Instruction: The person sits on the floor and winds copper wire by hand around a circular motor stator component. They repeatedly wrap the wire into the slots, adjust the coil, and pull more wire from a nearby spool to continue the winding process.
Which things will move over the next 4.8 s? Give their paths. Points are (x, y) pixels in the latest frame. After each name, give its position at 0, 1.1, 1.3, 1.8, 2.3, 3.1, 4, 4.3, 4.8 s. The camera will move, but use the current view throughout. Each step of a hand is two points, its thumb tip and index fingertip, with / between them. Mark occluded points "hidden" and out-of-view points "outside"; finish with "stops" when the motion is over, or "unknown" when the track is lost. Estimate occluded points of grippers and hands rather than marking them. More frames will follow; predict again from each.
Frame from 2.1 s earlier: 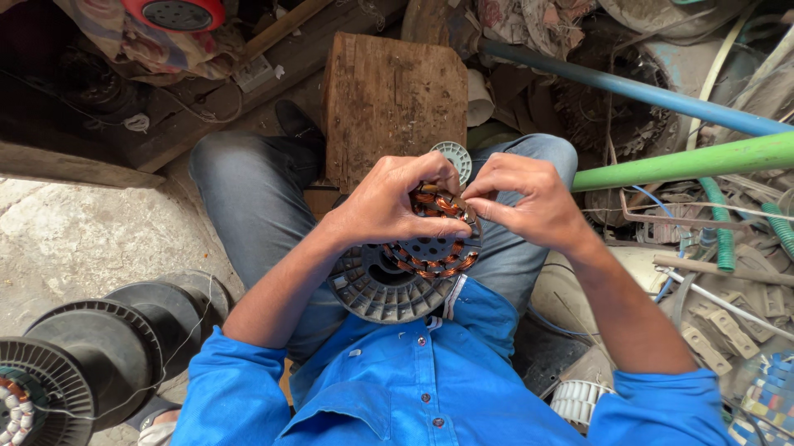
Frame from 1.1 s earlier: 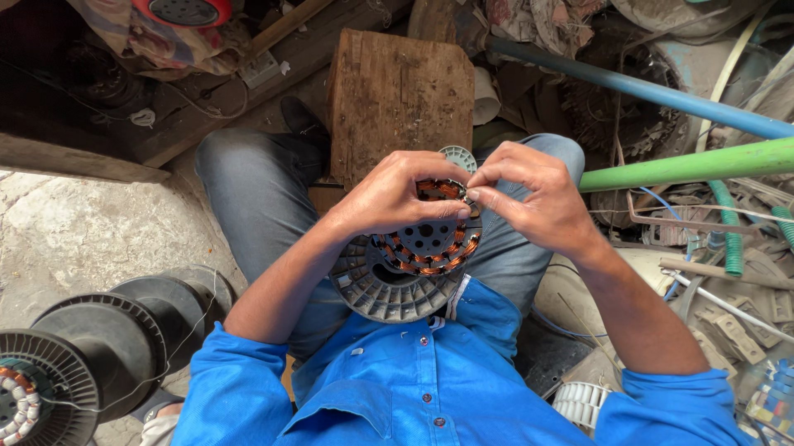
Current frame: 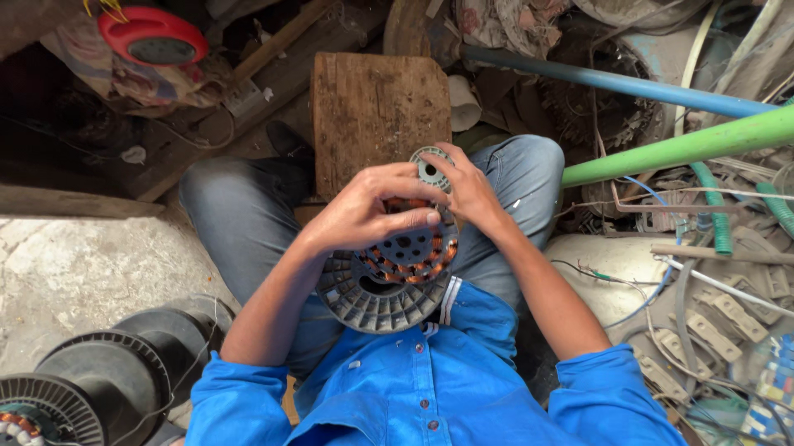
circular motor stator with copper coils: (406, 239) (406, 240) (406, 241) (408, 241) (407, 241) (412, 241) (412, 248) (414, 249) (416, 255)
small grey spool of copper wire: (432, 170) (425, 148) stops
thin copper wire strand: hidden (485, 197) (485, 205) (473, 196) (551, 219) (462, 213) (446, 255) (450, 261) (456, 236)
left hand: (435, 222)/(445, 202) (438, 226)/(445, 206) (437, 228)/(444, 207) (439, 229)/(446, 208) (439, 229)/(448, 209) (443, 226)/(451, 206) (444, 248)/(437, 223) (444, 249)/(426, 215) (441, 262)/(429, 225)
right hand: (425, 192)/(419, 148) (460, 114)/(454, 105) (502, 111)/(498, 101) (524, 56)/(526, 41) (707, 171)/(716, 137) (469, 227)/(466, 210) (455, 266)/(448, 260) (459, 269)/(460, 258) (465, 241)/(465, 235)

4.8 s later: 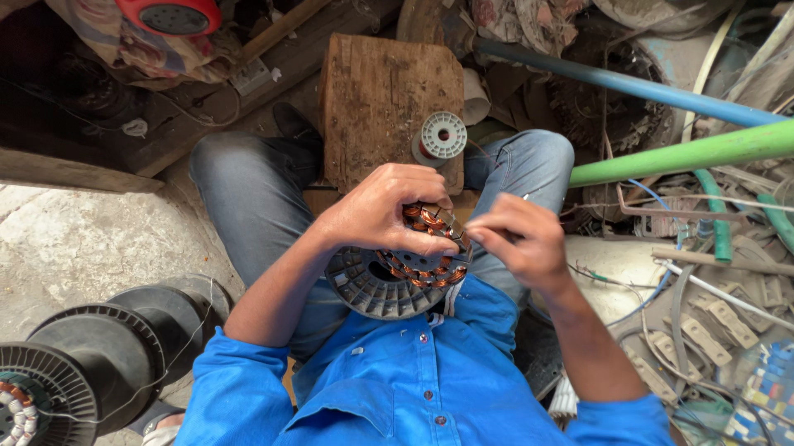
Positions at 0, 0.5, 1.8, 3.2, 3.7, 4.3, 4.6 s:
thin copper wire strand: (464, 228) (465, 198) (466, 241) (467, 195) (460, 220) (478, 247) (479, 236)
left hand: (449, 252)/(439, 214) (454, 246)/(445, 213) (460, 230)/(445, 201) (462, 233)/(434, 192) (460, 228)/(451, 184) (454, 243)/(442, 206) (454, 243)/(445, 205)
right hand: (473, 233)/(473, 227) (470, 201)/(468, 209) (475, 248)/(473, 238) (473, 196)/(469, 202) (464, 226)/(466, 217) (491, 256)/(486, 243) (490, 243)/(486, 231)

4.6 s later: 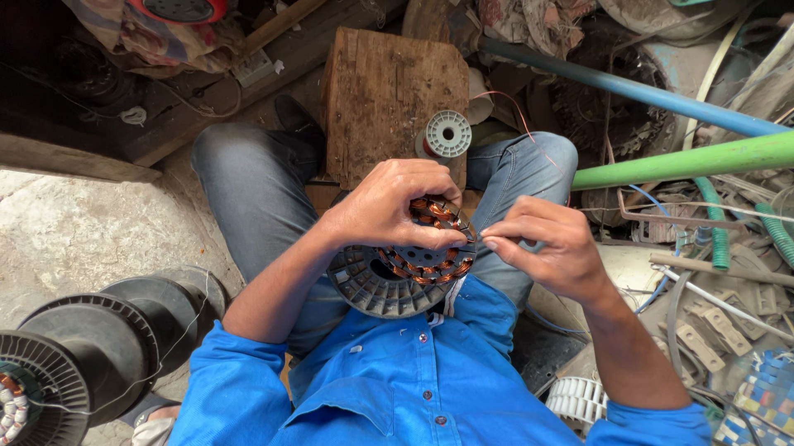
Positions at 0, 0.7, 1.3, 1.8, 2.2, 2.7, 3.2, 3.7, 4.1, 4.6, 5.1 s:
thin copper wire strand: (481, 237) (473, 227) (468, 197) (461, 218) (465, 244) (490, 234) (470, 216) (465, 191) (463, 209) (465, 261) (486, 242)
left hand: (456, 242)/(448, 204) (455, 249)/(450, 210) (465, 235)/(448, 189) (462, 226)/(466, 191) (463, 227)/(458, 199) (460, 235)/(447, 199) (460, 238)/(447, 202) (464, 230)/(441, 185) (463, 229)/(444, 185) (462, 233)/(462, 204) (455, 242)/(446, 206)
right hand: (492, 243)/(489, 232) (481, 233)/(476, 228) (477, 203)/(474, 197) (471, 230)/(466, 217) (481, 261)/(472, 247) (504, 240)/(500, 226) (480, 224)/(475, 216) (469, 196)/(468, 198) (470, 215)/(473, 207) (477, 273)/(472, 258) (497, 249)/(494, 237)

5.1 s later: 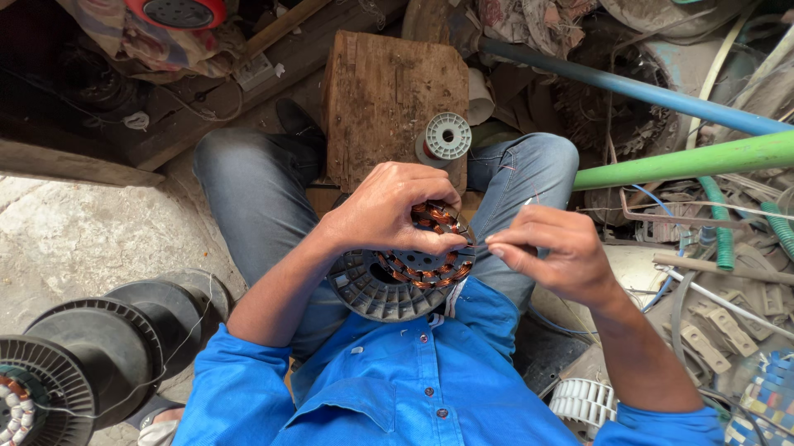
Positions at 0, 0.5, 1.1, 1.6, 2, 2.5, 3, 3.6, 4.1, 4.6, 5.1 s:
thin copper wire strand: (486, 244) (472, 226) (469, 202) (462, 239) (474, 267) (490, 228) (460, 202) (463, 237) (474, 246) (480, 222) (464, 194)
left hand: (456, 245)/(446, 209) (457, 246)/(448, 209) (463, 241)/(443, 196) (457, 250)/(468, 195) (464, 238)/(455, 205) (460, 247)/(453, 210) (462, 245)/(431, 198) (468, 239)/(459, 188) (465, 226)/(453, 195) (462, 234)/(452, 202) (463, 231)/(450, 190)
right hand: (497, 251)/(494, 240) (482, 231)/(479, 227) (475, 206)/(475, 208) (473, 249)/(464, 237) (490, 279)/(483, 265) (504, 236)/(497, 226) (470, 208)/(468, 200) (470, 247)/(468, 234) (483, 252)/(480, 240) (491, 228)/(487, 221) (473, 197)/(472, 195)

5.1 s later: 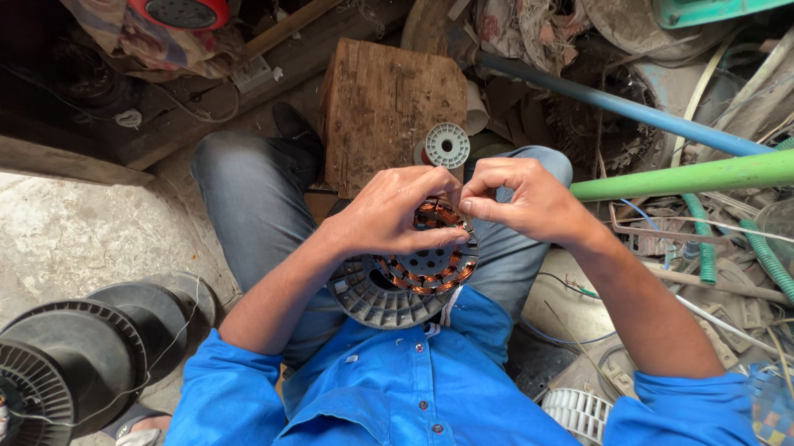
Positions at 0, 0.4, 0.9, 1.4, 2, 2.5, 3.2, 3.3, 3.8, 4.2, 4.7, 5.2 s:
circular motor stator with copper coils: (427, 248) (426, 243) (420, 241) (414, 239) (411, 238) (415, 239) (415, 243) (415, 243) (417, 242) (420, 255) (424, 254) (428, 252)
thin copper wire strand: (462, 203) (465, 213) (455, 234) (462, 212) (468, 176) (500, 202) (537, 229) (515, 213) (466, 229) (474, 252) (474, 213) (474, 212)
left hand: (462, 240)/(450, 199) (463, 228)/(458, 189) (455, 213)/(448, 200) (449, 215)/(439, 194) (447, 226)/(435, 196) (451, 226)/(442, 196) (452, 237)/(444, 207) (451, 234)/(444, 204) (452, 233)/(448, 204) (450, 259)/(453, 225) (460, 259)/(462, 213) (466, 253)/(456, 208)
right hand: (470, 207)/(469, 204) (473, 221)/(470, 212) (471, 245)/(459, 236) (465, 225)/(467, 207) (462, 112)/(460, 102) (565, 132)/(572, 113) (671, 205)/(658, 202) (574, 192)/(580, 170) (470, 244)/(479, 223) (480, 257)/(481, 247) (474, 219)/(473, 225) (480, 217)/(474, 219)

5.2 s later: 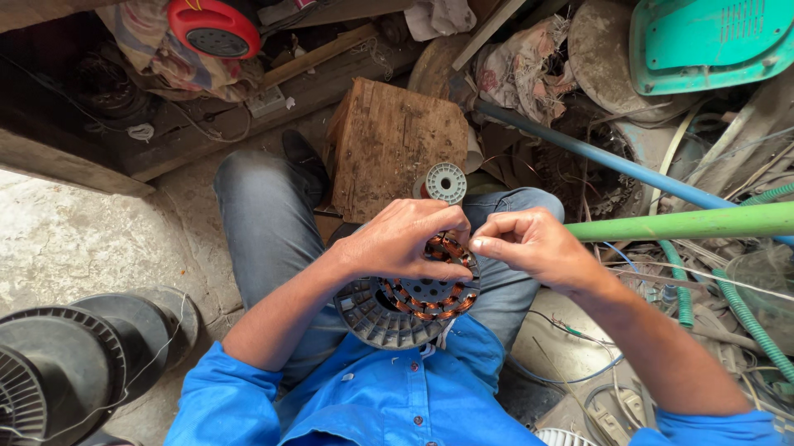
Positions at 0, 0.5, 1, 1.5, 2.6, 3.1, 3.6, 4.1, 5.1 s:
thin copper wire strand: (473, 243) (471, 239) (464, 259) (460, 280) (471, 270) (466, 240) (466, 241) (469, 277) (482, 271)
left hand: (466, 279)/(458, 237) (461, 283)/(458, 241) (462, 270)/(453, 234) (455, 279)/(456, 249) (450, 278)/(444, 251) (459, 277)/(454, 235) (463, 270)/(452, 232) (454, 286)/(464, 242) (453, 284)/(450, 255)
right hand: (479, 247)/(472, 249) (475, 241)/(471, 244) (473, 265)/(469, 263) (467, 291)/(464, 278) (480, 274)/(480, 270) (473, 243)/(467, 248) (475, 245)/(476, 241) (480, 285)/(474, 273) (490, 274)/(488, 269)

